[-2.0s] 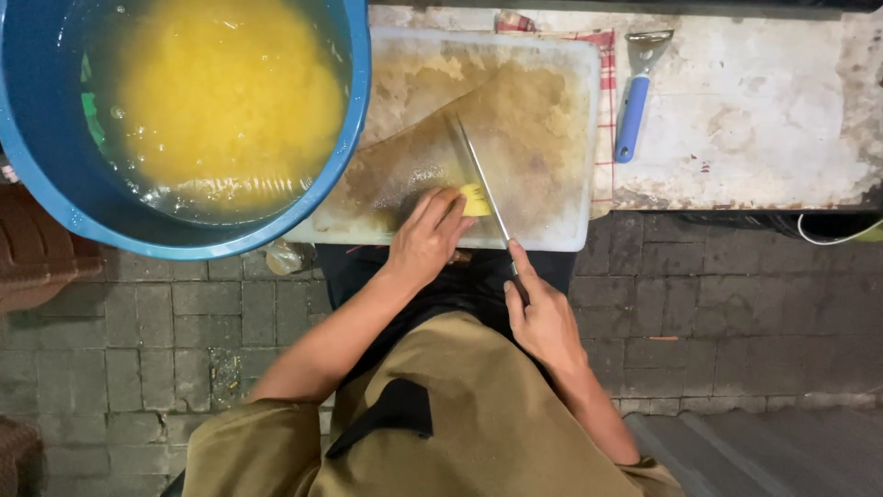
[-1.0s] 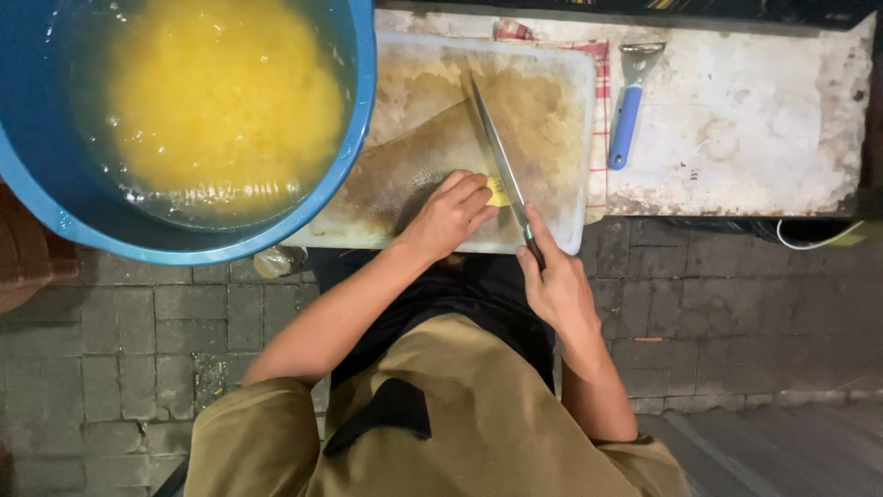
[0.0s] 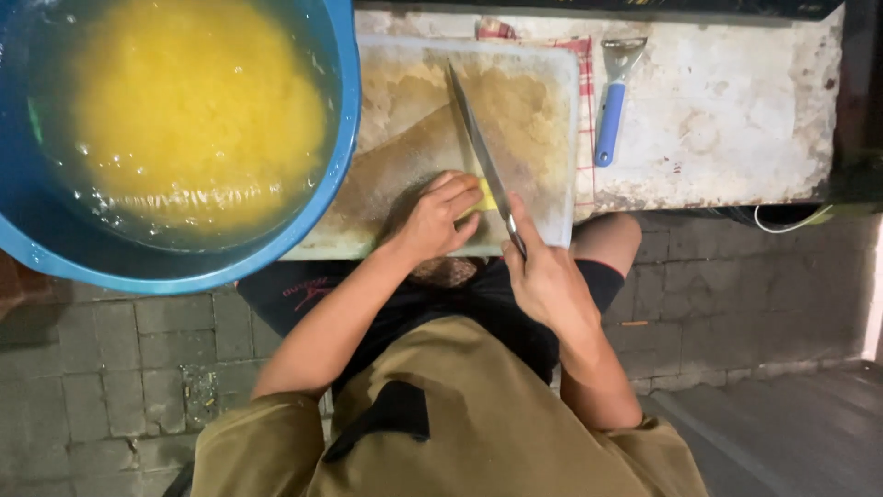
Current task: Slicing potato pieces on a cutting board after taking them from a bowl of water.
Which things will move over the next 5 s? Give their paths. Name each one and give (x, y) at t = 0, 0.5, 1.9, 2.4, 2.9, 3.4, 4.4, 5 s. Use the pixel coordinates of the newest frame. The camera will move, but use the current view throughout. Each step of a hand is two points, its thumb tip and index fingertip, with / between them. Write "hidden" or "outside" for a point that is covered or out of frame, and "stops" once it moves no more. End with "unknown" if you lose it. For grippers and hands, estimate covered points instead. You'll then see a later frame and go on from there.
large kitchen knife: (487, 162) (483, 158) (480, 181) (463, 164) (458, 165) (460, 183) (453, 174) (453, 177)
left hand: (485, 214)/(482, 202) (482, 216)/(484, 203) (474, 223)/(473, 206) (469, 219)/(471, 207) (464, 219)/(467, 209) (458, 220)/(464, 211) (456, 218)/(457, 217) (450, 226)/(448, 210)
right hand: (508, 252)/(507, 200) (508, 247)/(506, 195) (504, 265)/(502, 211) (484, 249)/(485, 195) (477, 253)/(481, 203) (478, 271)/(482, 221) (482, 261)/(478, 201) (479, 264)/(476, 202)

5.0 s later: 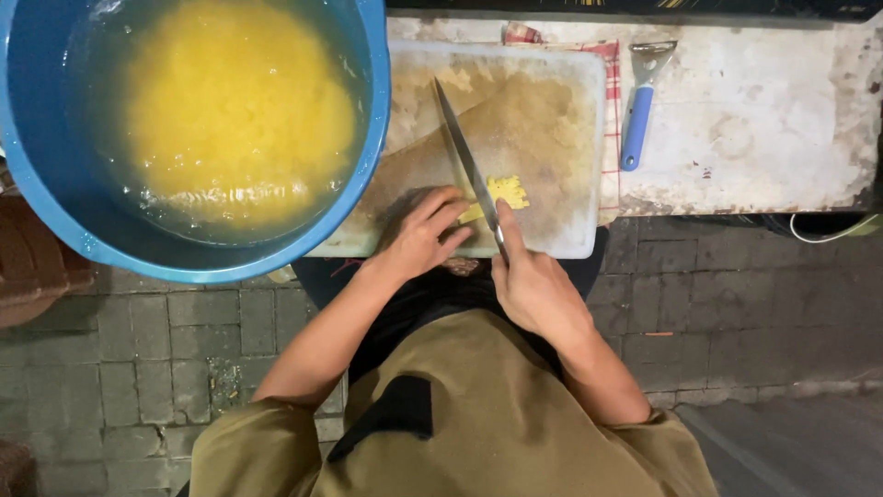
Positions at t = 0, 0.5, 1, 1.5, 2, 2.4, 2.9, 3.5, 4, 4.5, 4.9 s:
large kitchen knife: (475, 175) (462, 164) (458, 163) (458, 164) (461, 177) (479, 194) (575, 239) (527, 252) (504, 192) (482, 212) (593, 199)
yellow peeled potato piece: (498, 197) (502, 195) (501, 197) (499, 194) (498, 194) (512, 196) (512, 198) (523, 165) (491, 136) hidden hidden
left hand: (471, 225)/(469, 209) (471, 216)/(472, 215) (472, 221)/(469, 215) (469, 219)/(469, 214) (465, 216)/(471, 214) (533, 241)/(544, 235) (502, 184)/(478, 144) (532, 176)/(513, 137) (487, 153)/(454, 97) outside/(196, 26) (239, 93)/(202, 37)
right hand: (499, 262)/(498, 201) (489, 253)/(487, 196) (486, 249)/(485, 193) (484, 256)/(483, 203) (487, 266)/(493, 213) (542, 280)/(550, 251) (596, 305)/(599, 271) (523, 278)/(536, 244) (508, 306)/(527, 249) (521, 312)/(522, 259) (592, 285)/(614, 240)

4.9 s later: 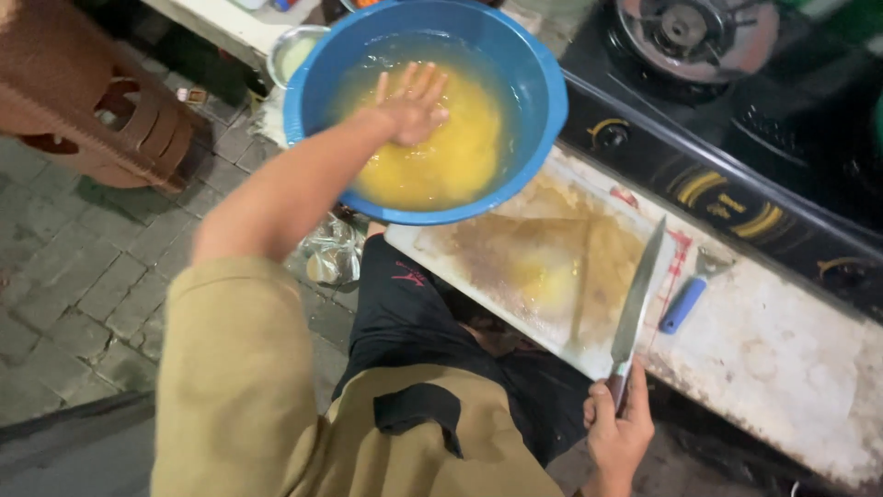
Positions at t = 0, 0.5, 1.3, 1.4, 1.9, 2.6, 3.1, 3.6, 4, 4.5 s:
large kitchen knife: (632, 315) (601, 319) (546, 321) (563, 317) (605, 261) (592, 311) (581, 299) (607, 311) (597, 298) (570, 288)
yellow peeled potato piece: hidden hidden hidden hidden hidden (499, 155) (471, 113) (575, 173) (549, 280) (556, 284)
left hand: (446, 110)/(445, 74) (516, 90)/(507, 67) (539, 269)/(541, 274) (539, 263)/(563, 260) (439, 115)/(436, 124) (459, 167)/(500, 139) (453, 108)/(485, 64) (558, 162)/(572, 151) (552, 278)/(567, 255) (551, 285)/(553, 282)
right hand: (601, 384)/(634, 358) (585, 384)/(608, 357) (551, 386)/(563, 349) (561, 399)/(583, 356) (586, 355)/(616, 314) (571, 376)/(599, 346) (565, 365)/(588, 334) (573, 375)/(605, 350) (584, 367)/(605, 333) (565, 361)/(576, 323)

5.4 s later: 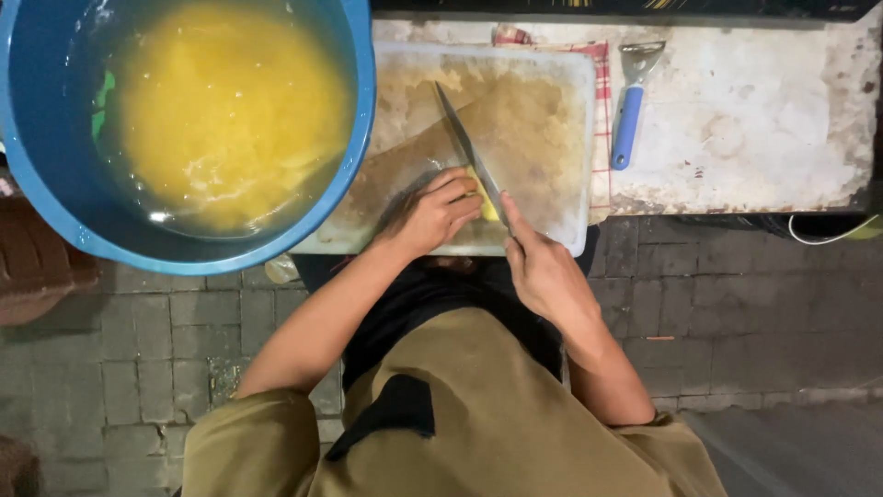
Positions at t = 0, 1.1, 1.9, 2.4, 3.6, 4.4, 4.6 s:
large kitchen knife: (481, 173) (480, 175) (476, 172) (466, 165) (508, 179) (555, 161) (563, 174)
left hand: (483, 210)/(487, 202) (475, 205)/(478, 205) (469, 202)/(475, 204) (473, 206)/(478, 205) (483, 209)/(487, 190) (505, 171)/(503, 149) (499, 184)/(509, 173)
right hand: (512, 248)/(502, 198) (511, 249)/(499, 195) (507, 250)/(496, 195) (496, 242)/(491, 188) (539, 250)/(535, 221) (562, 245)/(571, 211) (570, 256)/(580, 223)

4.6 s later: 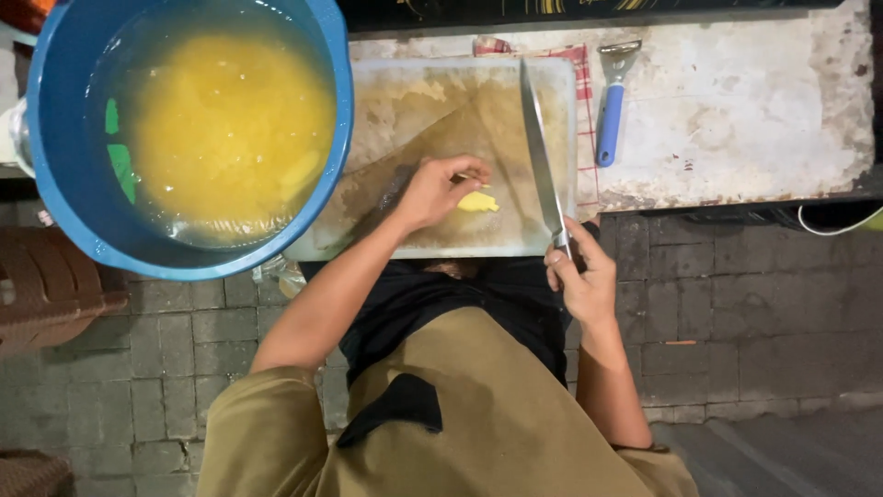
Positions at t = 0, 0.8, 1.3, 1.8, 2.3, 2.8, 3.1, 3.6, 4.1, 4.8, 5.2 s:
large kitchen knife: (544, 173) (505, 214) (495, 208) (493, 187) (326, 284) (509, 120) (492, 177) (475, 181) (464, 170) (456, 176) (451, 167)
yellow peeled potato piece: (476, 202) (477, 201) (474, 200) (469, 202) (486, 201) (476, 199) (472, 198) (473, 198) (466, 205) (469, 197) (459, 206)
left hand: (482, 186)/(491, 174) (483, 220)/(474, 199) (479, 216)/(475, 202) (477, 216)/(473, 203) (490, 214)/(485, 198) (476, 215)/(477, 201) (477, 212)/(478, 203) (477, 208)/(480, 197) (470, 218)/(469, 202) (469, 213)/(469, 205) (460, 221)/(461, 201)
right hand: (555, 252)/(564, 220) (522, 274)/(523, 239) (515, 271)/(516, 239) (516, 253)/(511, 220) (487, 286)/(453, 221) (565, 232)/(558, 171) (518, 254)/(518, 217) (504, 261)/(498, 219) (496, 239)/(484, 191) (484, 254)/(481, 204) (482, 241)/(476, 186)

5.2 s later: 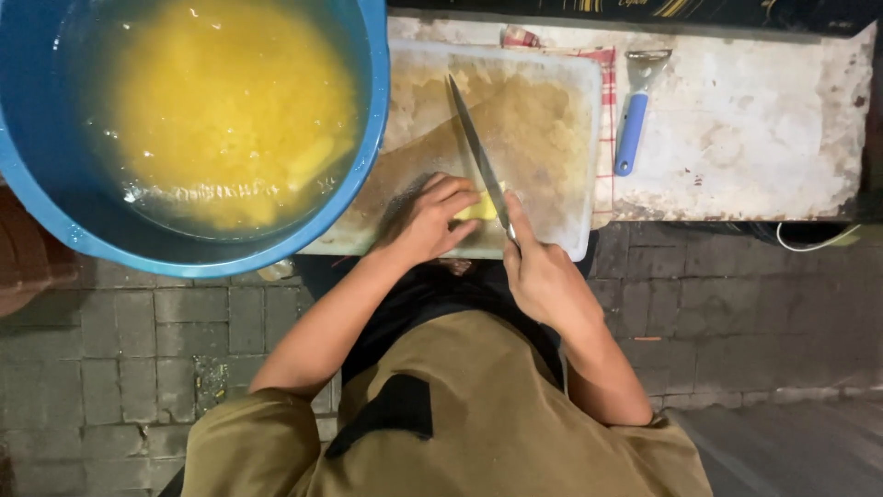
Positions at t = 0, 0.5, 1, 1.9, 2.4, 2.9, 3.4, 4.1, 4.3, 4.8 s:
large kitchen knife: (484, 170) (475, 164) (471, 156) (469, 172) (464, 171) (462, 171) (459, 167) (450, 165) stops
left hand: (476, 222)/(481, 202) (476, 216)/(478, 204) (474, 217)/(479, 202) (466, 216)/(473, 203) (459, 216)/(465, 207) (453, 218)/(455, 207) (449, 213)/(454, 208) stops
right hand: (513, 251)/(507, 192) (497, 244)/(495, 190) (488, 241)/(489, 187) (485, 260)/(486, 203) (483, 259)/(484, 200) (481, 257)/(482, 201) (478, 253)/(479, 196) (465, 258)/(470, 205) (467, 246)/(469, 189) (466, 249)/(468, 196)

